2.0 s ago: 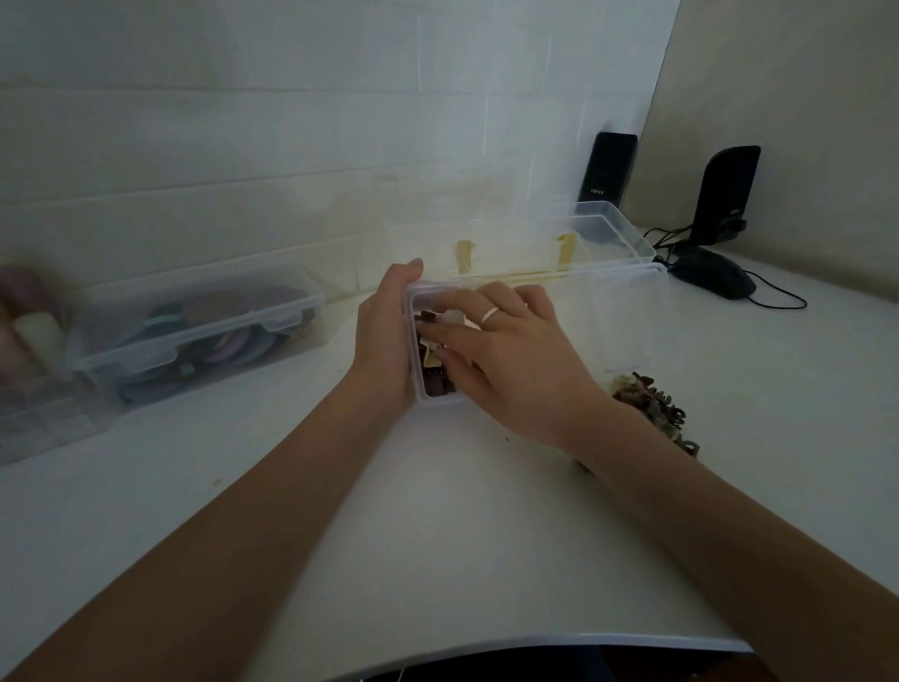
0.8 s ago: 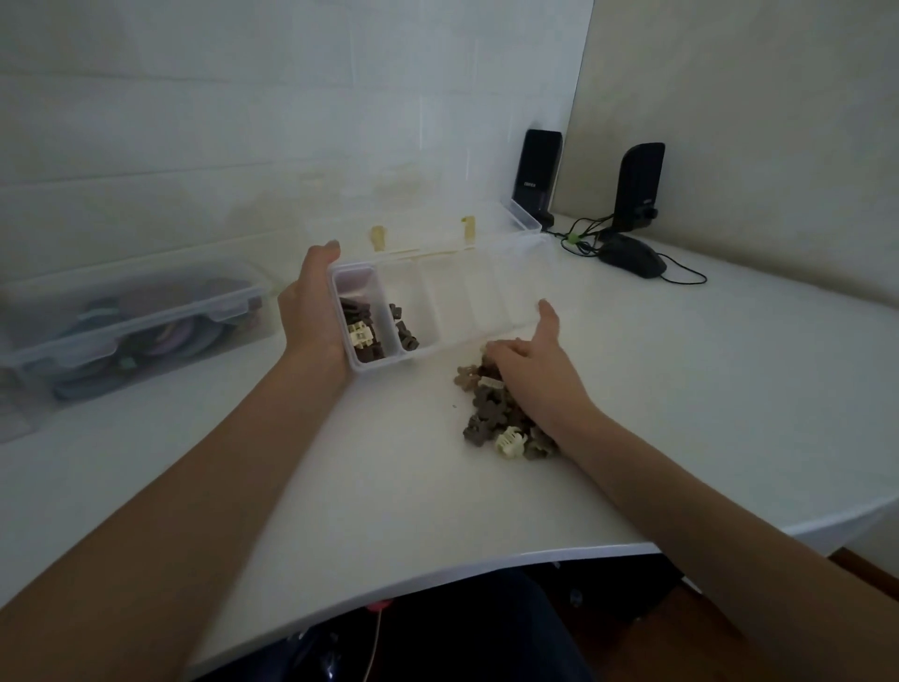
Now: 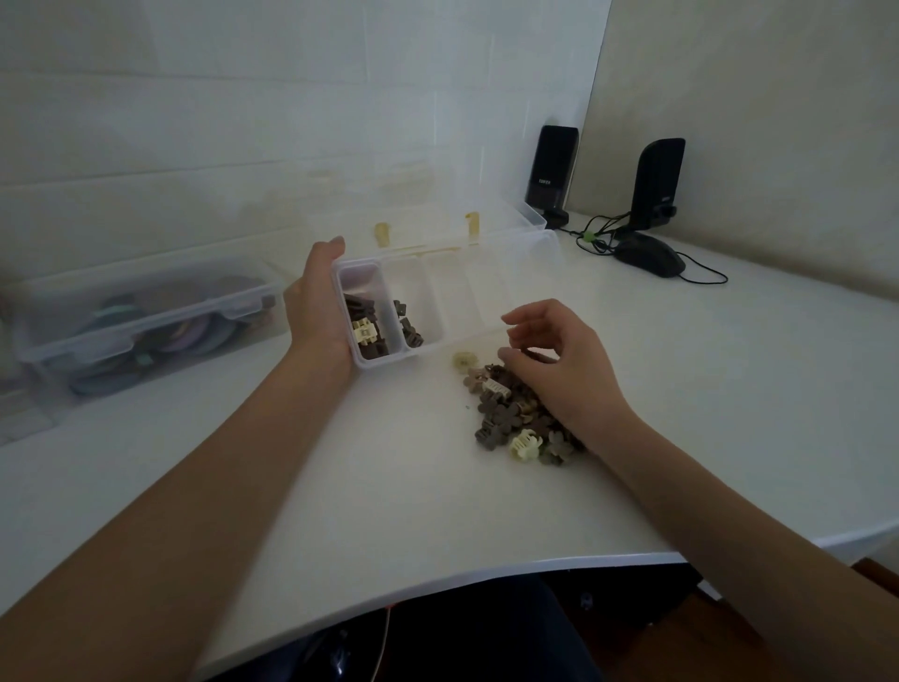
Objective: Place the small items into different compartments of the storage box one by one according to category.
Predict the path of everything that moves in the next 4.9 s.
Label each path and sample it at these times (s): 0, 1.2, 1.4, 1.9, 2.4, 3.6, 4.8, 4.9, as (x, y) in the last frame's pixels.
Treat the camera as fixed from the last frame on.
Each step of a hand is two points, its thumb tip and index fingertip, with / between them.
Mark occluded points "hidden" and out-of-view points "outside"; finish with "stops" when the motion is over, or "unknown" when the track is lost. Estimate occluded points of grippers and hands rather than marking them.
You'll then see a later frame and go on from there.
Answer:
small cream hair clip: (465, 361) (465, 361) (465, 361) (472, 357) (450, 339) hidden hidden hidden
tan flower hair clip: (476, 381) (476, 381) (476, 381) (476, 381) (476, 381) (476, 381) (447, 330) (459, 306)
right hand: (504, 349)/(504, 323) (475, 297)/(466, 294) (479, 337)/(465, 346) (471, 343)/(454, 327) (459, 354)/(454, 332) (495, 309)/(483, 301) (453, 338)/(450, 316) (464, 312)/(462, 289)

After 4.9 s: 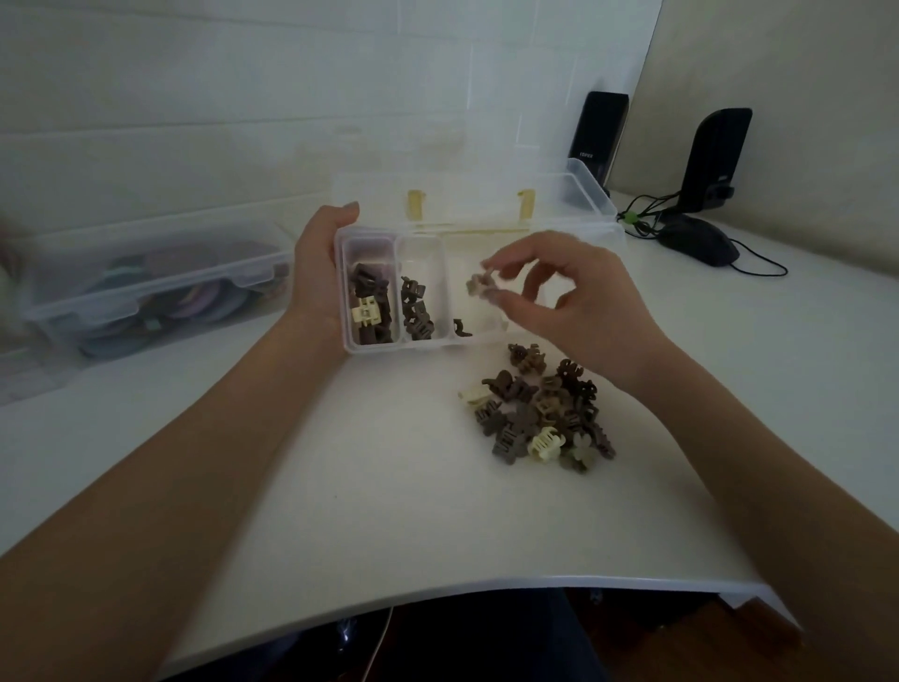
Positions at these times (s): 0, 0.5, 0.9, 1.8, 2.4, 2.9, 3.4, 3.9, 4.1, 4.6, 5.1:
clear plastic compartment box: (476, 266) (488, 270) (495, 270) (496, 267) (482, 266) (460, 265) stops
tan flower hair clip: (482, 285) (467, 330) (467, 334) (436, 299) (410, 288) stops
small cream hair clip: (473, 395) (473, 395) (473, 395) (473, 395) (470, 385) (533, 257) (484, 316) stops
light brown claw clip: (531, 361) (531, 361) (531, 361) (531, 361) (531, 361) (531, 361) (531, 361) (531, 361) (534, 362) (533, 360) (508, 336)
left hand: (372, 212)/(374, 245) (385, 212)/(394, 238) (387, 218)/(390, 243) (392, 211)/(402, 243) (373, 215)/(383, 250) (343, 208)/(342, 242) (345, 211)/(336, 240) (338, 206)/(340, 237) (343, 209)/(332, 239) stops
right hand: (487, 293)/(486, 266) (490, 296)/(481, 259) (466, 316)/(447, 294) (458, 312)/(447, 308) (463, 384)/(466, 386) (540, 242)/(535, 266) (496, 292)/(500, 282) (513, 333)/(507, 331) (520, 349)/(509, 339) (521, 360)/(511, 331) (506, 324)/(515, 328)

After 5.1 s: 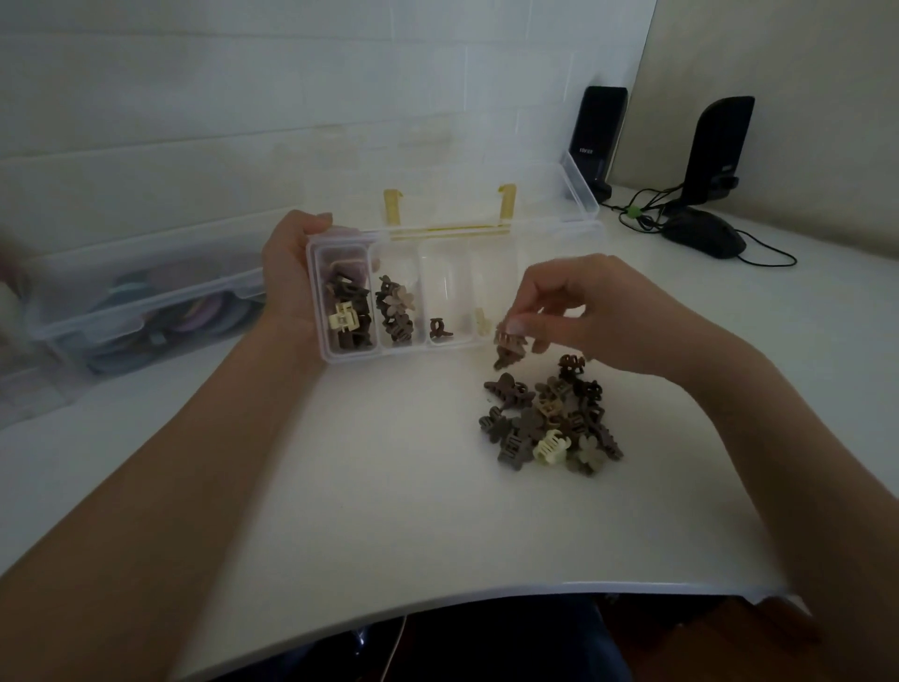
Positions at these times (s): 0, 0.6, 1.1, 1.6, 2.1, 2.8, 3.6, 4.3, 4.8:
clear plastic compartment box: (452, 267) (455, 268) (481, 273) (492, 276) (469, 271) (452, 269) stops
light brown claw clip: (510, 339) (515, 297) (523, 288) (532, 279) (541, 268) (525, 318) stops
small taupe claw clip: (506, 359) (488, 372) (488, 372) (488, 372) (488, 372) (488, 372) (491, 372) (524, 279) hidden
left hand: (337, 222)/(328, 250) (336, 223)/(331, 251) (357, 231)/(353, 255) (364, 233)/(372, 252) (349, 220)/(356, 252) (335, 219)/(335, 248) (332, 218)/(340, 245) (332, 217)/(335, 245) (333, 218)/(331, 248)
right hand: (507, 327)/(517, 331) (521, 288)/(496, 282) (496, 311)/(454, 309) (501, 319)/(472, 332) (547, 237)/(533, 219) (512, 281)/(512, 278) (487, 353)/(489, 359) (531, 277)/(538, 282) (551, 262)/(559, 272)

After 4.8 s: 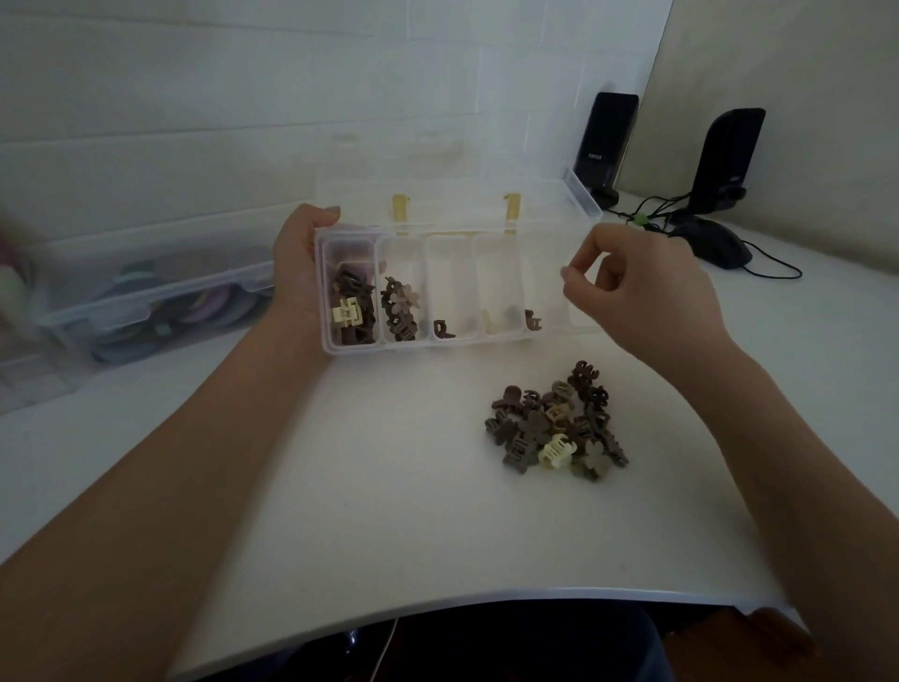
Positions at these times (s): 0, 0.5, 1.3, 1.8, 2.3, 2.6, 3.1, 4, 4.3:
long brown claw clip: (511, 399) (511, 397) (515, 317) (542, 288) hidden hidden hidden hidden hidden
gray flower hair clip: (500, 427) (500, 427) (500, 427) (500, 427) (500, 427) (500, 427) (492, 318) (538, 248) (401, 263)
left hand: (343, 214)/(341, 244) (341, 212)/(353, 245) (348, 212)/(347, 241) (354, 217)/(346, 243) (349, 216)/(346, 244) (354, 218)/(349, 244) (351, 213)/(348, 243) (348, 219)/(331, 244) (352, 217)/(364, 242)
right hand: (562, 266)/(569, 276) (493, 394)/(501, 397) (508, 300)/(523, 310) (528, 275)/(545, 278) (513, 295)/(520, 298) (491, 416)/(477, 400) (503, 302)/(487, 329) (531, 259)/(550, 243) (413, 276)/(424, 276)

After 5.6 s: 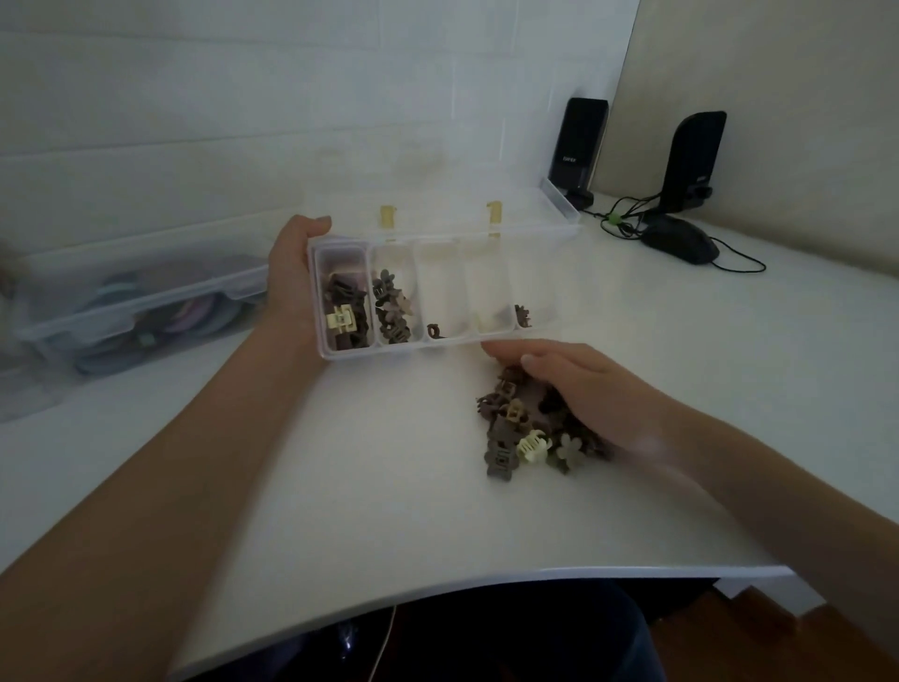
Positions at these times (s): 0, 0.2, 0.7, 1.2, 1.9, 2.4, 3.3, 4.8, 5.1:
dark brown looped hair clip: (511, 377) (517, 380) (494, 372) (502, 257) (512, 261) (543, 253) (550, 319) (550, 319) hidden
dark looped hair clip: hidden (540, 393) (540, 393) (540, 393) (540, 393) (540, 393) (526, 392) (546, 289) (547, 293)
left hand: (341, 219)/(337, 253) (343, 225)/(349, 250) (336, 222)/(337, 255) (340, 226)/(343, 257) (348, 229)/(346, 256) (313, 223)/(308, 235) (317, 224)/(306, 239) (323, 228)/(316, 241) (318, 227)/(318, 240)
right hand: (519, 356)/(476, 344) (557, 370)/(507, 356) (492, 380)/(474, 355) (497, 272)/(512, 234) (516, 273)/(517, 253) (555, 261)/(554, 247) (521, 405)/(500, 392) (560, 288)/(552, 284) (528, 305)/(523, 296)

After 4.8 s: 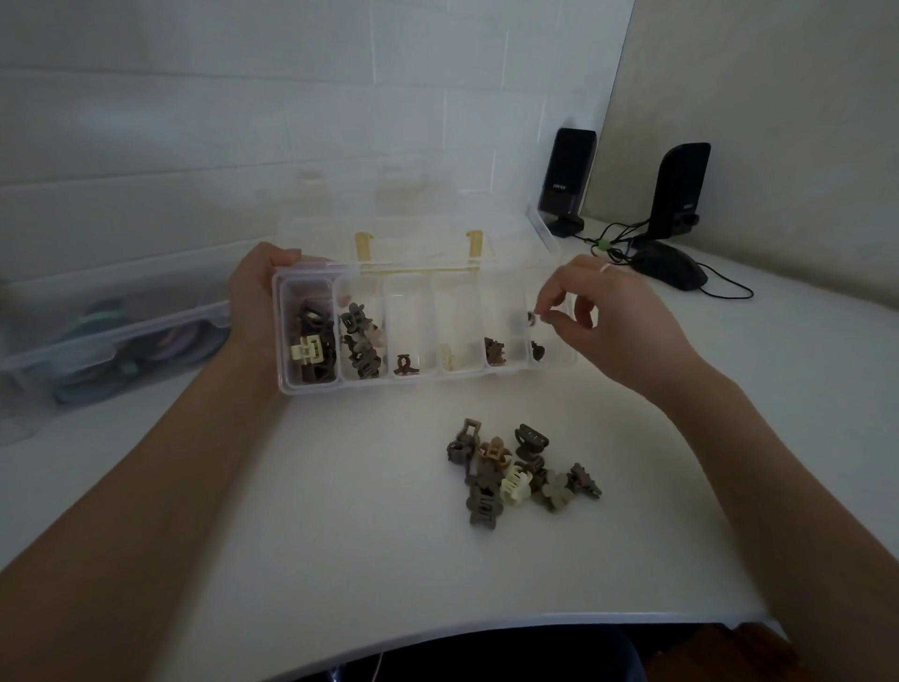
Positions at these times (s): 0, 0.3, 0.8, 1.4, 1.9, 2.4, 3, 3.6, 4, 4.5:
clear plastic compartment box: (423, 304) (423, 303) (424, 303) (424, 304) (442, 305) stops
gray-beige flower hair clip: (469, 430) (469, 430) (471, 428) (484, 346) (417, 310) (385, 301) (384, 316) stops
small gray-brown claw clip: (459, 450) (459, 450) (459, 450) (459, 450) (459, 450) (459, 450) (459, 450) (446, 405) (475, 312) (485, 303)
left hand: (307, 260)/(301, 271) (304, 257)/(304, 269) (306, 257)/(304, 272) (308, 258)/(306, 273) (335, 261)/(320, 277) (335, 256)/(337, 283) stops
right hand: (547, 318)/(539, 313) (513, 337)/(508, 328) (474, 426)/(457, 418) (488, 351)/(510, 346) (418, 323)/(431, 313) (400, 307)/(391, 295) (438, 427)/(425, 414) (427, 403)/(447, 395) (467, 289)/(483, 310) (474, 279)/(493, 303)

